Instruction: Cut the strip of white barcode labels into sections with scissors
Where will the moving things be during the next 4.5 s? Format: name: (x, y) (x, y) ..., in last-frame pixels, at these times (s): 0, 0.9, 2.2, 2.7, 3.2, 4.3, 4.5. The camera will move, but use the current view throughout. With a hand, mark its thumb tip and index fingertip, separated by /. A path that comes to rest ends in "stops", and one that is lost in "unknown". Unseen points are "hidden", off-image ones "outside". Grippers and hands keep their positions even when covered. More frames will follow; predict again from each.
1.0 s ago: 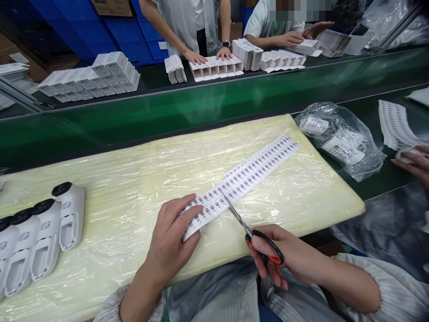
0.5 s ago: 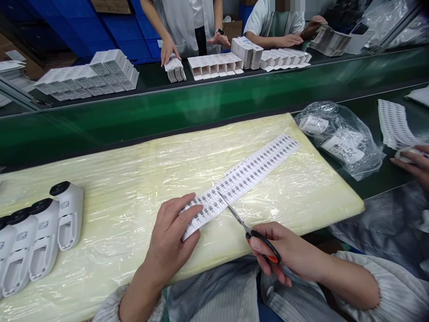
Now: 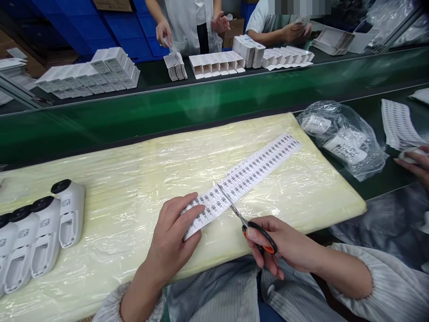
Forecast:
scissors with black and orange handles: (247, 224) (242, 212) hidden (258, 241) (251, 233) (246, 223) (244, 222)
rolled strip of white barcode labels: (213, 202) (209, 256) (237, 185) (234, 186) (233, 185) (217, 199) (213, 202)
left hand: (193, 220)/(203, 208) (205, 267)/(217, 256) (198, 216)/(210, 200) stops
right hand: (240, 234)/(254, 247) (243, 243)/(231, 231) unknown

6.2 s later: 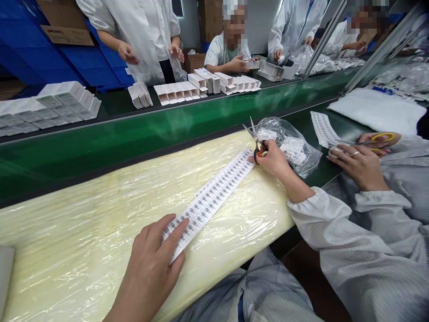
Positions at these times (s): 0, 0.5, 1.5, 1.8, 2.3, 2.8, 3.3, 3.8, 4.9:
scissors with black and orange handles: (257, 143) (260, 142) (230, 259) (224, 255) (218, 260) (221, 253) (218, 256) (218, 255) (212, 243)
rolled strip of white barcode labels: (208, 200) (209, 201) (207, 206) (206, 206) (205, 207) (209, 203) (205, 205) (204, 206) (184, 227)
left hand: (176, 241)/(187, 221) (177, 242)/(182, 226) (175, 244)/(181, 230) (175, 244)/(181, 231) (175, 244)/(182, 230) (175, 240)/(180, 226) (170, 245)/(177, 231) (169, 246)/(177, 232) (170, 249)/(177, 235)
right hand: (251, 159)/(261, 147) (254, 154)/(263, 144) (226, 263)/(236, 287) (219, 260)/(232, 283) (211, 275)/(226, 284) (214, 267)/(228, 283) (212, 258)/(227, 288) (211, 259)/(226, 284) (205, 262)/(221, 266)

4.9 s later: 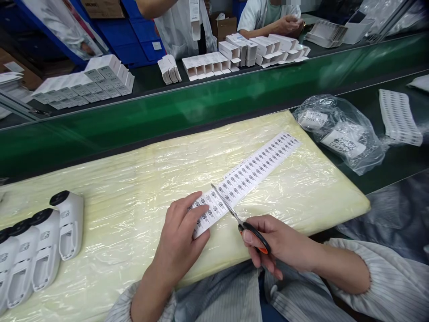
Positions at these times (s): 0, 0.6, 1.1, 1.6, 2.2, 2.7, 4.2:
scissors with black and orange handles: (242, 224) (267, 197) (311, 126) (291, 167) (255, 243) (249, 236) (284, 173)
rolled strip of white barcode labels: (213, 204) (231, 228) (233, 185) (234, 187) (233, 188) (232, 189) (231, 210)
left hand: (200, 221)/(207, 210) (214, 242)/(233, 233) (191, 225)/(204, 207) (194, 223)/(206, 205) (195, 223)/(205, 206) (195, 223)/(206, 207) (201, 236)/(215, 225)
right hand: (238, 241)/(248, 246) (248, 233)/(257, 213) (290, 136)/(303, 134) unknown

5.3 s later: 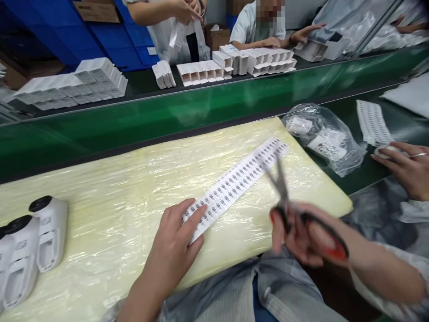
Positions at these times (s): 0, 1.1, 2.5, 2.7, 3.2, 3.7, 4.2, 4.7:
scissors with black and orange handles: (287, 209) (245, 239) (238, 229) (236, 226) (264, 197) (288, 129) (306, 172) (253, 250)
rolled strip of white barcode labels: (227, 191) (225, 192) (206, 210) (203, 211) (227, 230) (222, 189) (228, 187) (226, 189)
left hand: (194, 225)/(204, 208) (194, 225)/(204, 209) (195, 226)/(205, 210) (195, 228)/(204, 211) (203, 247)/(222, 232) (187, 227)/(199, 207) (191, 224)/(204, 206) (192, 224)/(204, 206)
right hand: (288, 218)/(277, 224) (240, 247)/(249, 260) (230, 244)/(245, 248) (228, 240)/(242, 245) (246, 223)/(254, 207) (276, 141)/(287, 138) (299, 177)/(283, 190) (254, 253)/(262, 279)

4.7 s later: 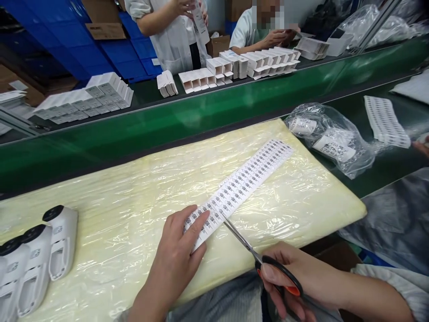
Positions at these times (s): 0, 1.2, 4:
scissors with black and orange handles: (259, 259) (248, 245) (290, 208)
right hand: (259, 264)/(269, 291) (239, 264)/(257, 272) (284, 211)/(280, 225)

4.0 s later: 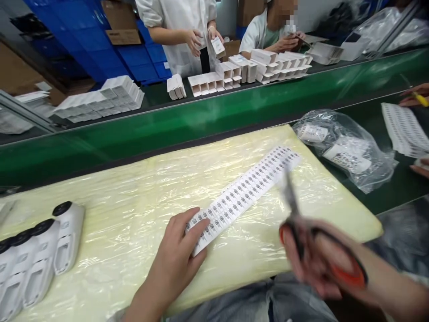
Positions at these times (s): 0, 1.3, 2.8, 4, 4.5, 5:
scissors with black and orange handles: (296, 222) (249, 265) (258, 216) hidden (252, 264) (248, 259)
rolled strip of white barcode labels: (236, 197) (234, 202) (223, 251) (230, 201) (230, 204) (230, 206)
left hand: (196, 236)/(207, 223) (198, 237)/(206, 223) (209, 259)/(227, 251) (192, 239)/(203, 226) stops
right hand: (289, 225)/(284, 239) (238, 280)/(253, 292) (236, 251)/(248, 234) unknown

